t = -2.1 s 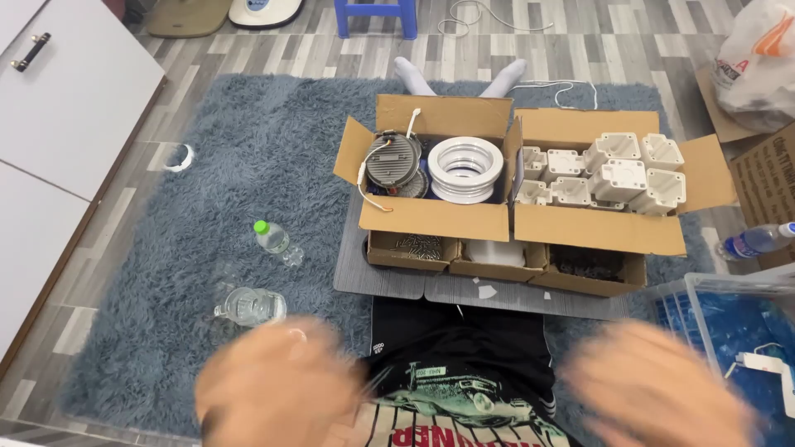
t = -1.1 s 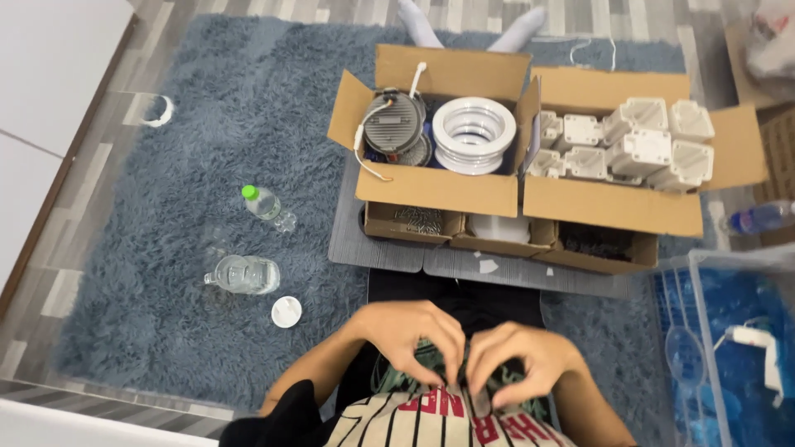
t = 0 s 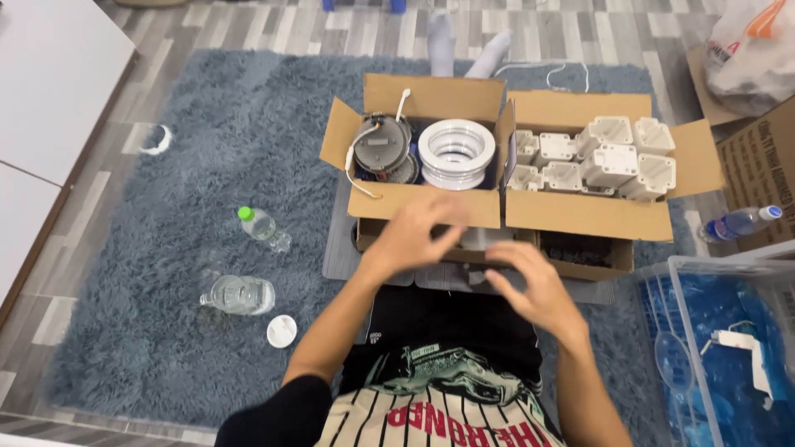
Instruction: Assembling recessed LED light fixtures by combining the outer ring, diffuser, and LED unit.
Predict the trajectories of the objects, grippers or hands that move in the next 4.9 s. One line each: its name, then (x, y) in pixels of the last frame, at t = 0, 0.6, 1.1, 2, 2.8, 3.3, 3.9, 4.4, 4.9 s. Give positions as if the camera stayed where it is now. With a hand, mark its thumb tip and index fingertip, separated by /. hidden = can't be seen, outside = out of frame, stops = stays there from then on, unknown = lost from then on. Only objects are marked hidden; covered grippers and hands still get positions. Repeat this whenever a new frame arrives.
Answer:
white outer ring: (456, 147) (451, 161) (448, 176) (451, 197) (464, 208) (475, 210) stops
frosted diffuser disc: hidden hidden hidden hidden (536, 246) (546, 243) (511, 223) (478, 214) (476, 212)
left hand: (463, 229)/(462, 217) (439, 191)/(449, 181) (427, 203)/(424, 187) (440, 223)/(423, 194) (455, 245)/(432, 193) (469, 253)/(448, 218) (467, 254)/(450, 229) stops
right hand: (491, 275)/(486, 259) (458, 243)/(470, 253) (460, 243)/(467, 246) (450, 247)/(469, 240) (553, 252)/(561, 235) (569, 235)/(590, 218) (537, 223)/(551, 209) (498, 217)/(509, 201) (483, 216)/(496, 198)

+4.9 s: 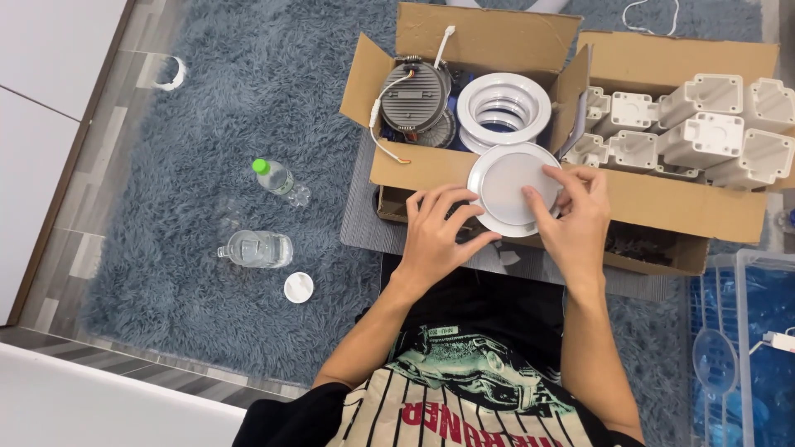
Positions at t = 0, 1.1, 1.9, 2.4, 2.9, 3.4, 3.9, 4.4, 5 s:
gray LED unit with long cable: (412, 96) (412, 96) (412, 96) (412, 96) (412, 96) (408, 89) (466, 169) (530, 194) (531, 196)
left hand: (497, 231)/(481, 213) (489, 429)/(498, 423) (502, 309)/(512, 302) (508, 229)/(507, 166) (498, 207)/(485, 156) (429, 121)/(405, 52) (502, 223)/(470, 107) (514, 209)/(498, 146) (503, 217)/(500, 163)
right hand: (526, 189)/(545, 168) (501, 223)/(524, 189) (509, 224)/(536, 201) (516, 218)/(530, 201) (514, 222)/(532, 202) (513, 222)/(530, 197) (484, 246)/(520, 206) (552, 237)/(592, 215) (552, 211)/(577, 179)

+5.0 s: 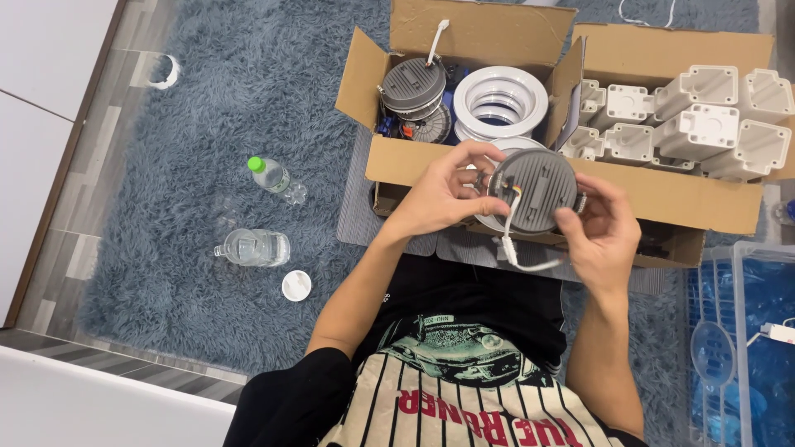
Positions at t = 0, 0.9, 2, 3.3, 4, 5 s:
white outer ring: (511, 185) (511, 185) (506, 186) (548, 245) (540, 255) (597, 258)
gray LED unit with long cable: (533, 190) (515, 182) (511, 183) (521, 245) (516, 256) (573, 256)
left hand: (505, 211)/(501, 156) (493, 196)/(488, 161) (512, 222)/(531, 156) (528, 296)/(550, 213) (522, 309)/(538, 228) (519, 343)/(525, 326)
right hand: (554, 205)/(579, 172) (529, 184)/(545, 167) (523, 188)/(542, 168) (528, 313)/(586, 187) (519, 323)/(561, 184) (618, 240)/(594, 229)

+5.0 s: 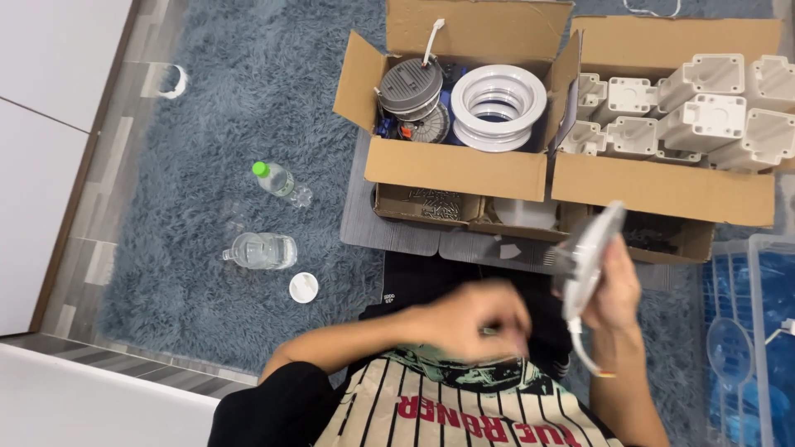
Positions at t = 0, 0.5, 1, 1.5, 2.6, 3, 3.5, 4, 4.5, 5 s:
white outer ring: (594, 261) (620, 258) (685, 269) outside outside stops
frosted diffuser disc: hidden hidden (680, 272) outside outside stops
gray LED unit with long cable: (570, 258) (595, 258) (653, 253) hidden outside stops
white outer ring: (498, 101) (498, 101) (498, 101) (498, 101) (498, 101) (510, 102) (508, 116) (492, 149) (489, 173) (496, 192)
left hand: (517, 348)/(522, 331) outside outside outside (512, 155)/(509, 149) (497, 136)/(508, 113) (481, 133)/(500, 125) (460, 164)/(449, 122) (480, 214)/(464, 165) (485, 235)/(475, 206)
right hand: (615, 242)/(591, 231) (633, 244)/(610, 230) (698, 268)/(672, 243) outside outside (502, 416)/(478, 399) (527, 257)/(524, 234) (502, 243)/(520, 229) (508, 239)/(527, 216) (601, 234)/(584, 217)

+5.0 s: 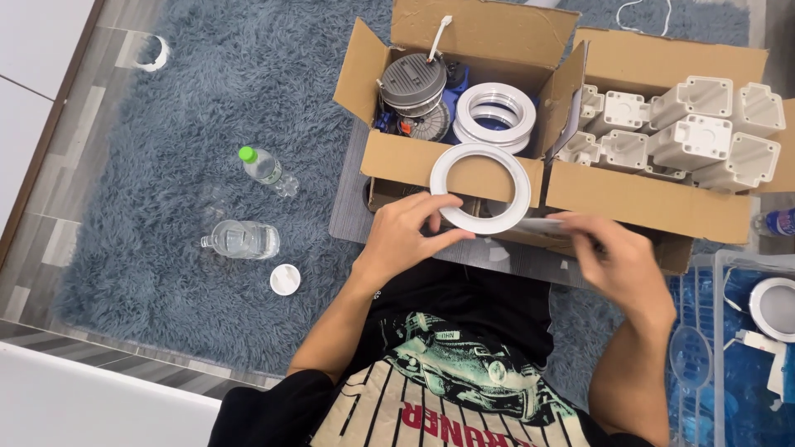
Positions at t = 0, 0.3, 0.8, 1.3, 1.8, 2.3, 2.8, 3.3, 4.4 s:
white outer ring: (479, 189) (486, 184) (495, 187) (506, 180) stops
frosted diffuser disc: (543, 225) (605, 210) (527, 186) (505, 180) (501, 181) (506, 175) (511, 172) (522, 173) (522, 173)
gray LED unit with short cable: (412, 79) (412, 79) (412, 79) (412, 79) (412, 79) (412, 79) (412, 79) (421, 73) (429, 73)
left hand: (466, 233)/(457, 203) (486, 230)/(474, 207) (495, 240)/(486, 220) (531, 424)/(494, 423) (577, 413)/(529, 407) (591, 436)/(580, 446) (573, 430)/(514, 420) (464, 101)/(434, 41) (460, 118)/(435, 21)
right hand: (580, 238)/(565, 221) (635, 217)/(663, 203) (558, 185)/(574, 164) (526, 183)/(538, 165) (526, 191)/(538, 179) (516, 203)/(526, 189) (485, 217)/(508, 189) (498, 252)/(507, 238) (463, 431)/(439, 421)

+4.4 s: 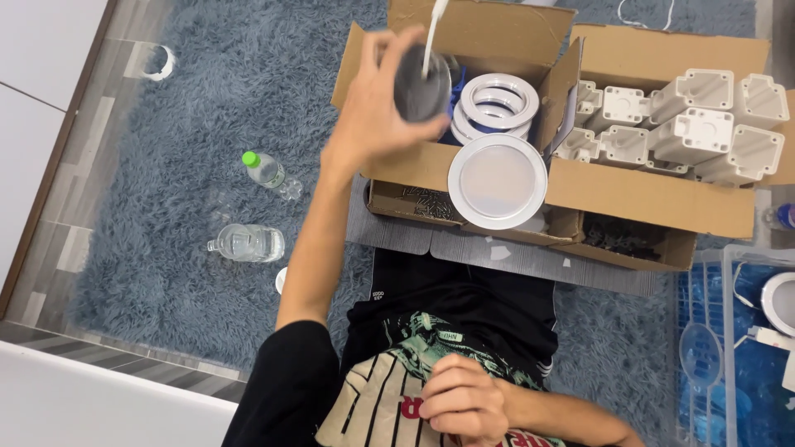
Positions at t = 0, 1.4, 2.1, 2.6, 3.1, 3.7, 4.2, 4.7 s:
white outer ring: (497, 181) (497, 181) (497, 181) (497, 181) (497, 181) (495, 187) (499, 187) (543, 248)
gray LED unit with short cable: (421, 84) (494, 209) (504, 181) (500, 184) (499, 185) (499, 185) (502, 186) (511, 245)
left hand: (450, 126)/(422, 35) (490, 232)/(487, 162) (482, 200)/(484, 151) (478, 199)/(480, 158) (469, 210)/(474, 160) (496, 224)/(525, 166) (495, 225)/(529, 164) (518, 293)/(544, 210)
right hand: (456, 433)/(432, 424) (530, 217)/(532, 181) (519, 189)/(534, 165) (511, 189)/(527, 168) (510, 191)/(530, 170) (506, 190)/(525, 168) (509, 190)/(532, 174) (512, 314)/(581, 201)

